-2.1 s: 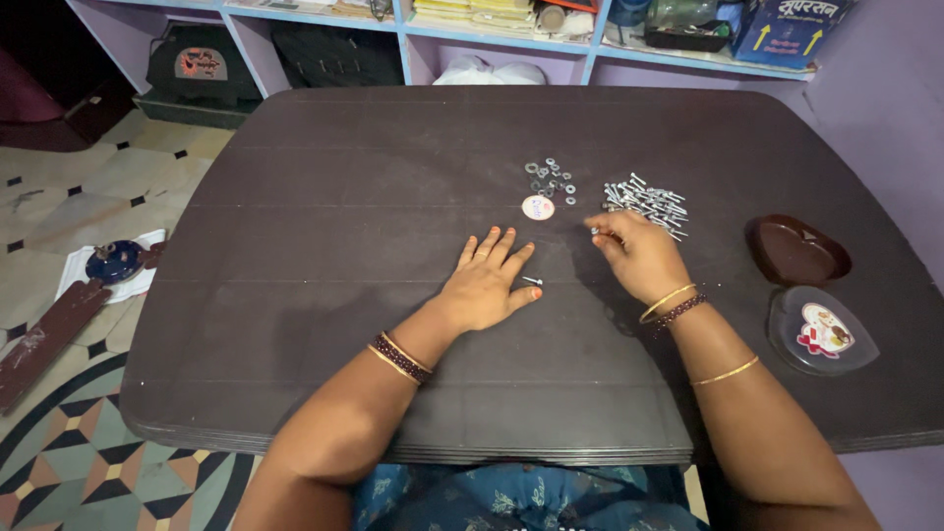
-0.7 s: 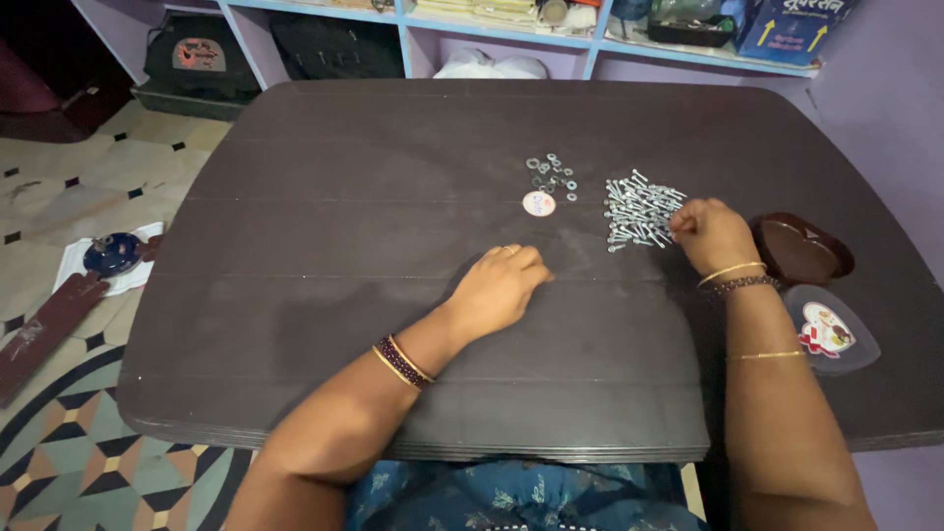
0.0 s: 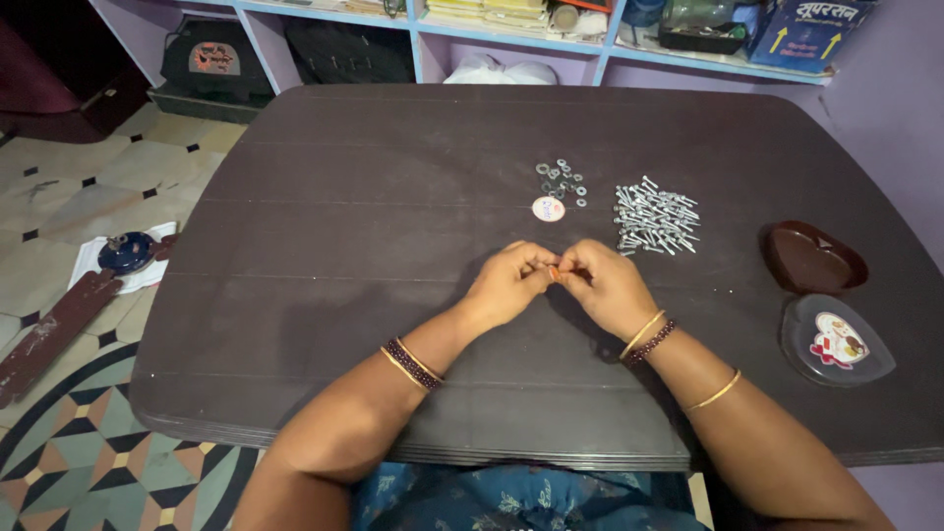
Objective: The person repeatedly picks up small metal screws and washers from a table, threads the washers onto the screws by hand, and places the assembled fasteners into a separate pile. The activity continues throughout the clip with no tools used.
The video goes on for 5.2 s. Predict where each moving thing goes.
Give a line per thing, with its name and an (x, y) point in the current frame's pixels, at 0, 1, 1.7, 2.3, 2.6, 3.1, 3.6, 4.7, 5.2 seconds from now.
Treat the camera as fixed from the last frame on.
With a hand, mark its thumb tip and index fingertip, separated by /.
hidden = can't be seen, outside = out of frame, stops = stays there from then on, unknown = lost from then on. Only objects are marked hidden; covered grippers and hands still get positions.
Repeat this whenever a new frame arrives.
small silver screw: (555, 267) (550, 267) (559, 262) (683, 234) (682, 237) hidden hidden hidden hidden
small silver screw: hidden hidden hidden hidden hidden (508, 274) (505, 278) (548, 283) (549, 277)
left hand: (551, 272)/(554, 266) (550, 261)/(544, 264) (559, 272)/(552, 262) (509, 262)/(532, 250) (504, 249)/(522, 241) (491, 246)/(506, 241) (500, 268)/(508, 264) (543, 287)/(539, 276) (551, 282)/(546, 270)
right hand: (559, 276)/(567, 269) (551, 280)/(554, 253) (564, 269)/(563, 247) (691, 250)/(689, 232) (688, 249)/(683, 233) (685, 250)/(680, 237) (590, 269)/(593, 262) (557, 289)/(561, 278) (559, 286)/(562, 275)

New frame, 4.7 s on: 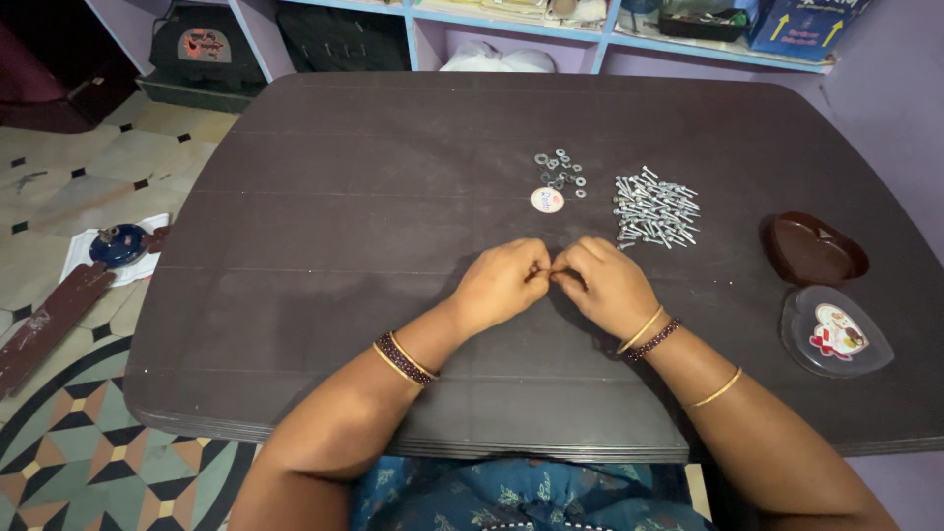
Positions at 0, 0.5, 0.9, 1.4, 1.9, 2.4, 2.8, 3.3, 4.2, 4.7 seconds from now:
small silver screw: (547, 273) (548, 267) (550, 269) (667, 216) (671, 225) hidden hidden hidden hidden hidden
small silver screw: hidden hidden hidden hidden (512, 267) (512, 274) (514, 267) (546, 279) (549, 279) (556, 286)
left hand: (542, 277)/(538, 266) (550, 272)/(545, 260) (547, 265)/(547, 262) (514, 286)/(502, 257) (501, 268)/(508, 260) (497, 277)/(510, 271) (505, 272)/(512, 256) (541, 287)/(542, 270) (547, 275)/(545, 271) (553, 287)/(555, 269)
right hand: (556, 279)/(560, 268) (559, 277)/(561, 265) (559, 280)/(560, 269) (672, 227)/(664, 210) (677, 239)/(673, 226) (649, 242)/(644, 231) (641, 244)/(641, 232) (552, 290)/(557, 281) (554, 285)/(564, 276) (560, 294)/(561, 280)

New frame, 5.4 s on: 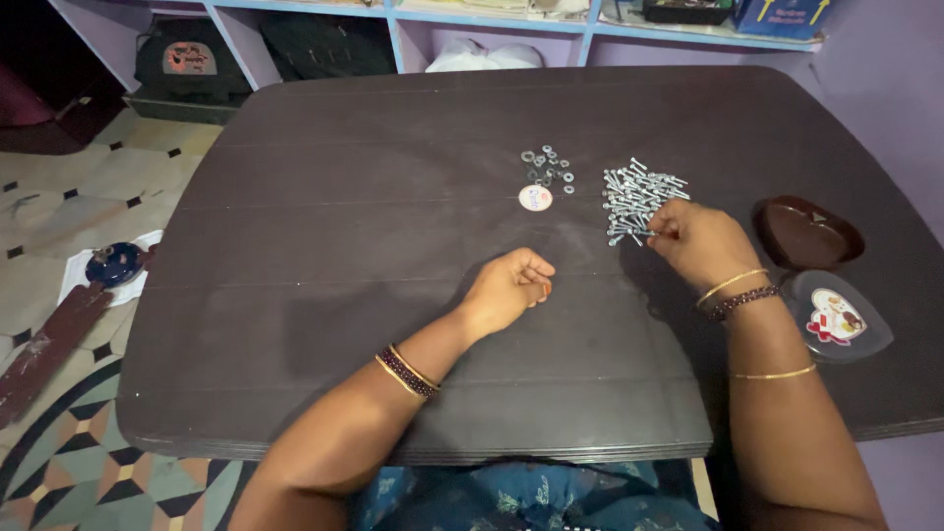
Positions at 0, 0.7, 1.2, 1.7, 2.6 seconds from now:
right hand: (651, 242)/(657, 230) (632, 246)/(631, 239) (629, 241)/(628, 238) (602, 249)/(606, 243) (586, 256)/(586, 248)

